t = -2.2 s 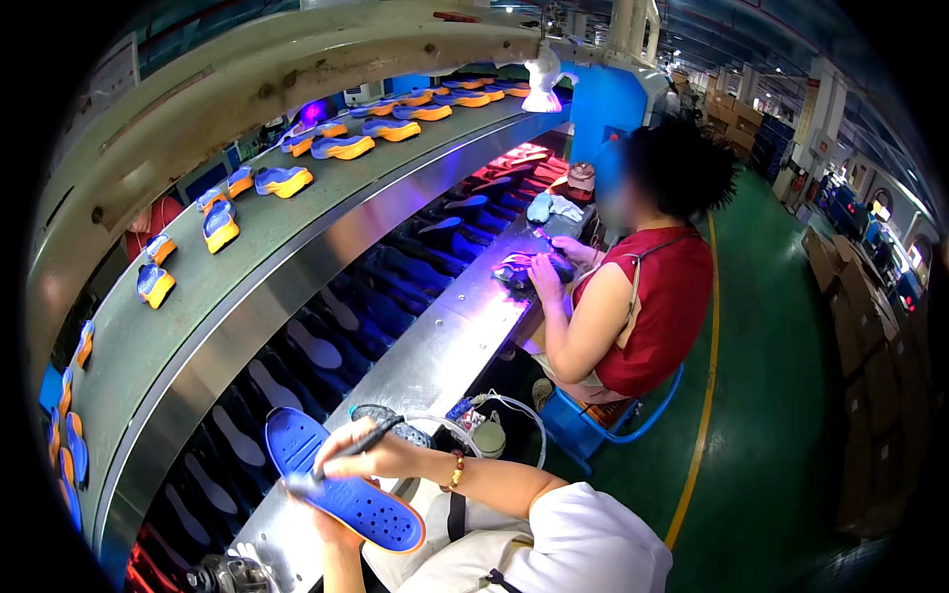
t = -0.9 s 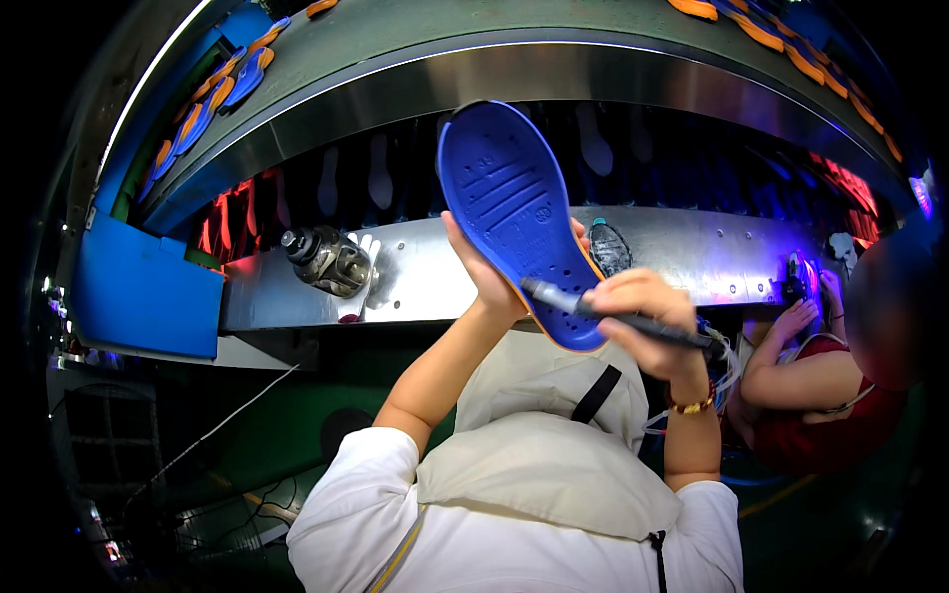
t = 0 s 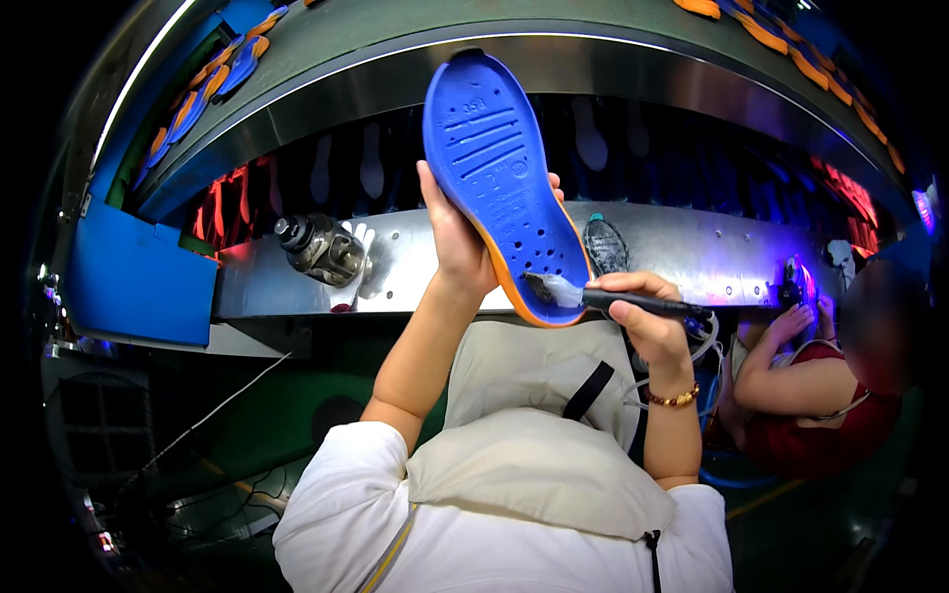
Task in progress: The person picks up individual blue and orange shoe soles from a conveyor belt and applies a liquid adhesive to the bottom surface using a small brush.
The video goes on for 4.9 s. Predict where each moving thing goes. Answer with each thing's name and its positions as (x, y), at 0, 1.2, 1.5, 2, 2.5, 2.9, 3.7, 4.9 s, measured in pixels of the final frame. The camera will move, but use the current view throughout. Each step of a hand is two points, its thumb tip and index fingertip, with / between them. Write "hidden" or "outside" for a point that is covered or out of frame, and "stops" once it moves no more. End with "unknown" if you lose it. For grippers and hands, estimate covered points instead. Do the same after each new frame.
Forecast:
black-handled glue brush with tube: (615, 301) (648, 340) (652, 327) (626, 288) (607, 354) (617, 315) (603, 325) (617, 391)
blue and orange shoe sole: (504, 185) (575, 300) (559, 293) (549, 266) (516, 265) (514, 256) (545, 191) (588, 305)
left hand: (414, 175)/(532, 156) (528, 267)/(553, 292) (487, 268)/(529, 282) (481, 217)/(562, 219) (454, 224)/(520, 216) (437, 214)/(519, 201) (471, 214)/(549, 197) (548, 262)/(572, 282)
right hand: (612, 308)/(603, 286) (631, 355)/(617, 333) (632, 345)/(624, 321) (606, 294)/(602, 278) (580, 351)/(572, 333) (581, 342)/(577, 319) (594, 329)/(584, 306) (596, 391)/(581, 377)

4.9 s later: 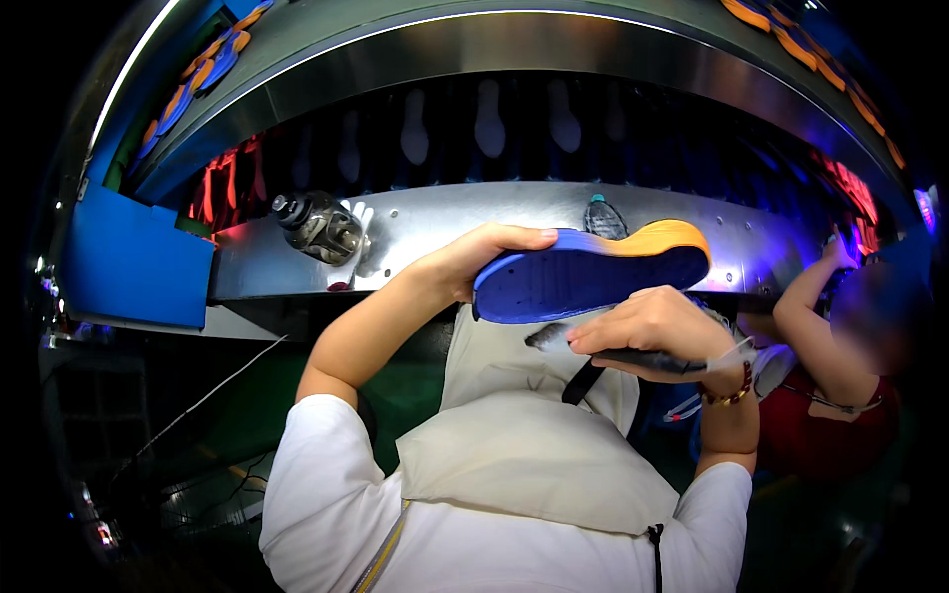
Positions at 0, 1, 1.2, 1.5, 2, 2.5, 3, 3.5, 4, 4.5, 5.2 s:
black-handled glue brush with tube: (623, 354) (664, 234) (633, 271) (681, 281) (643, 175) (616, 98) (615, 99) hidden hidden hidden (671, 259)
blue and orange shoe sole: (590, 276) (558, 250) (565, 230) (405, 49) (263, 23) stops
blue and orange shoe sole: hidden outside outside outside outside outside outside outside outside outside (551, 256)
left hand: (554, 225)/(576, 249) (517, 222)/(562, 236) (520, 209)/(558, 218) (319, 68)/(385, 32) (439, 3)/outside outside outside outside outside outside (520, 223)/(571, 248)
right hand: (601, 355)/(587, 340) (648, 229)/(641, 218) (618, 260)/(616, 248) (661, 271)/(656, 257) (615, 157)/(630, 103) (597, 92)/(597, 38) (602, 84)/(602, 40) (603, 72)/(597, 35) (608, 67)/(600, 34) (598, 136)/(607, 91) (657, 256)/(656, 241)

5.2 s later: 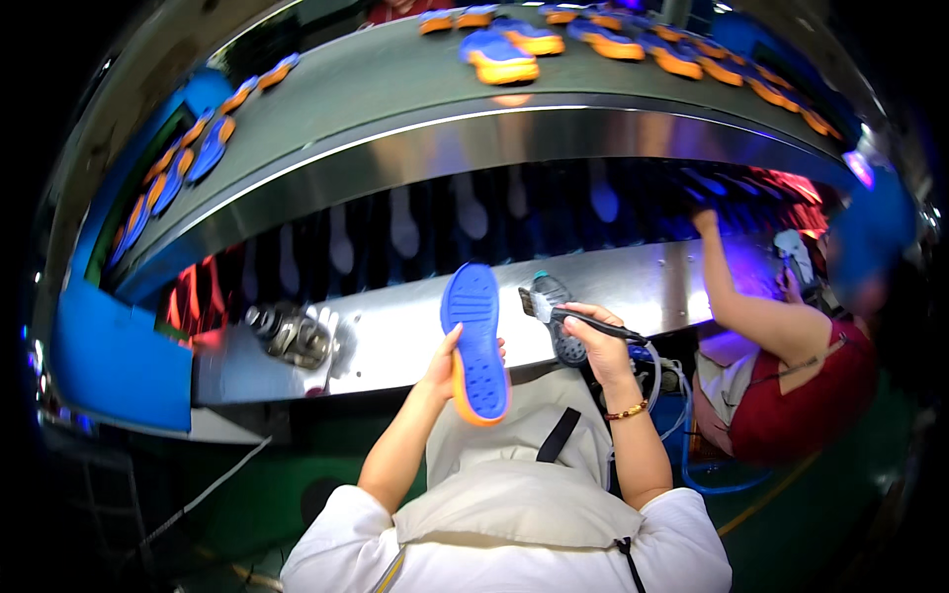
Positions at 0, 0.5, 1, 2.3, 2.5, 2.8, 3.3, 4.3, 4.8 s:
black-handled glue brush with tube: (581, 319) (541, 297) (566, 330) (578, 357) (589, 376) (567, 351) (578, 401) (605, 348) (556, 329)
blue and orange shoe sole: (476, 341) (510, 349) (494, 341) (437, 279) (437, 272) (487, 239) (558, 319) (506, 340) (469, 320)
left hand: (443, 317)/(495, 329) (456, 323)/(524, 318) (433, 315)/(512, 310) (351, 285)/(462, 246) (353, 273)/(465, 240) (421, 299)/(504, 266) (488, 317)/(523, 322) (439, 322)/(480, 339) (412, 286)/(472, 272)
right hand: (567, 320)/(564, 306) (519, 300)/(516, 290) (541, 343)/(532, 330) (563, 386)/(554, 365) (572, 393)/(561, 370) (559, 366)/(548, 343) (566, 417)/(547, 401) (589, 361)/(573, 348) (542, 338)/(534, 321)

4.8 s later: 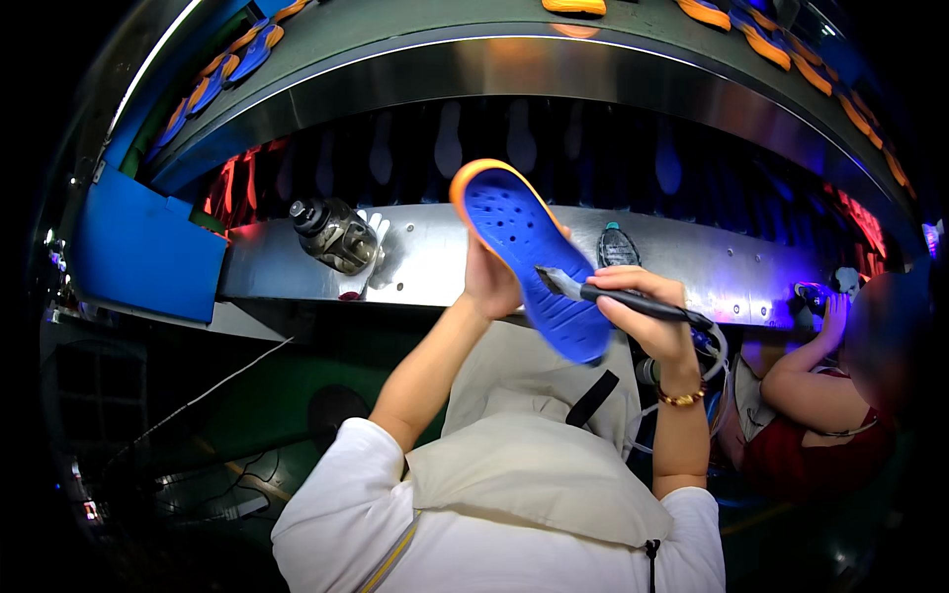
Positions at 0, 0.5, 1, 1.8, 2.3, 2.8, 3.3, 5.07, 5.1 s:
black-handled glue brush with tube: (623, 298) (611, 374) (610, 331) (603, 321) (609, 322) (598, 399) (613, 366) (677, 316) (683, 313)
blue and orange shoe sole: (531, 261) (522, 270) (511, 255) (538, 195) (548, 185) (589, 234) (572, 317) (293, 29) (293, 29)
left hand: (477, 212)/(545, 211) (456, 219)/(532, 215) (432, 202)/(520, 193) (482, 218)/(534, 198) (481, 205)/(537, 187) (515, 216)/(574, 223) (545, 280)/(554, 304) (418, 7)/(408, 13) (440, 9)/(425, 12)
right hand: (606, 303)/(602, 283) (578, 363)/(572, 351) (592, 341)/(588, 320) (579, 334)/(577, 308) (579, 343)/(572, 320) (574, 401)/(559, 381) (598, 375)/(579, 362) (674, 294)/(660, 297) (676, 293)/(664, 294)

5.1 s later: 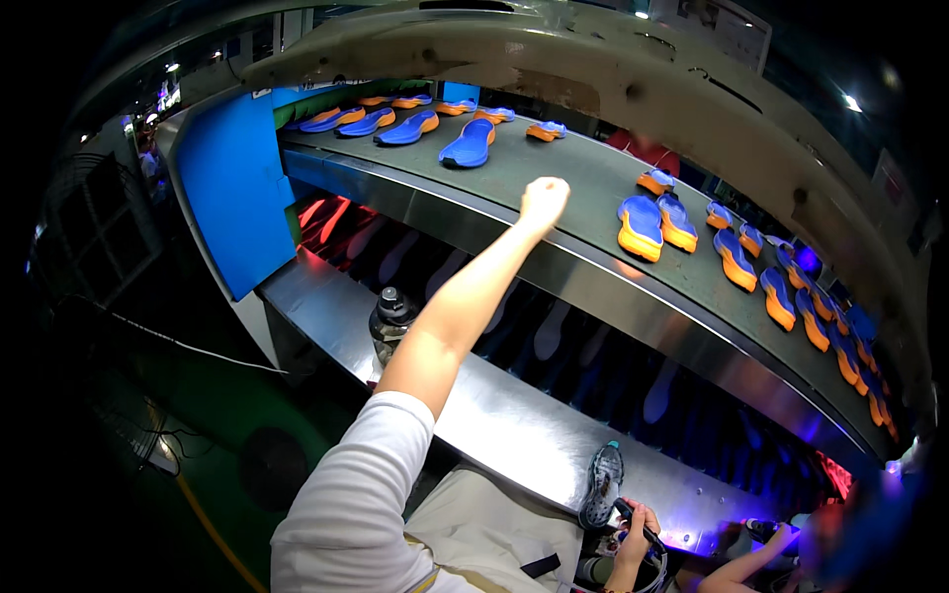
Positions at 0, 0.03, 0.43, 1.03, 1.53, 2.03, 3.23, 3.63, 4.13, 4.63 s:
black-handled glue brush with tube: (635, 522) (640, 521) (652, 440) (670, 376) stops
blue and orange shoe sole: (639, 227) (639, 227) (639, 227) (639, 227) (639, 227) (639, 227) (715, 249) (701, 256) (692, 250) (679, 241)
left hand: (570, 201)/(558, 199) (583, 214)/(570, 207) (595, 239)/(577, 215) (591, 238)/(573, 213) (589, 233)/(574, 217) (612, 232)/(613, 202) (698, 267)/(713, 257) (716, 251)/(709, 242) (697, 226)/(689, 218) (666, 225)/(665, 223)
right hand: (639, 505)/(627, 504) (641, 504)/(631, 503) (652, 432)/(681, 396) (659, 365)/(689, 326) (661, 361)/(688, 325) (666, 362)/(689, 327) (673, 361)/(692, 330) (681, 357)/(695, 332) stops

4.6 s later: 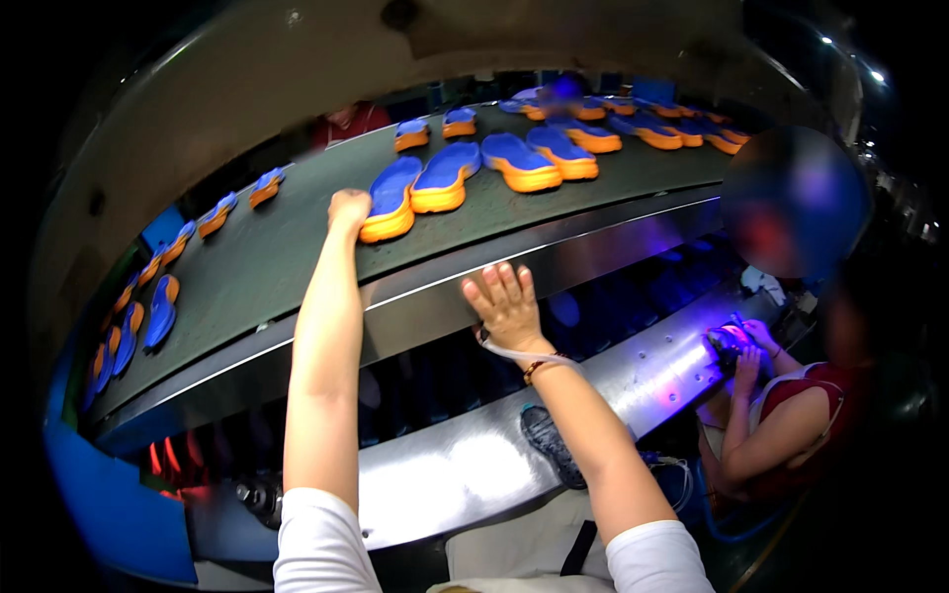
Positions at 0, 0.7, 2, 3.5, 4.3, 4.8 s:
black-handled glue brush with tube: (483, 337) (485, 336) hidden (590, 463) (564, 427) (562, 531)
blue and orange shoe sole: (390, 199) (381, 196) (380, 201) (468, 503) (522, 491) (481, 492)
left hand: (364, 199)/(365, 196) (353, 197)/(351, 192) (376, 207)/(372, 217) (452, 524)/(473, 493) (455, 476)/(534, 456) (423, 487)/(487, 461)
right hand: (484, 310)/(466, 284) (486, 311)/(467, 287) (479, 301)/(459, 280) (578, 455)/(569, 450) (556, 429)/(550, 420) (542, 537)/(534, 528)

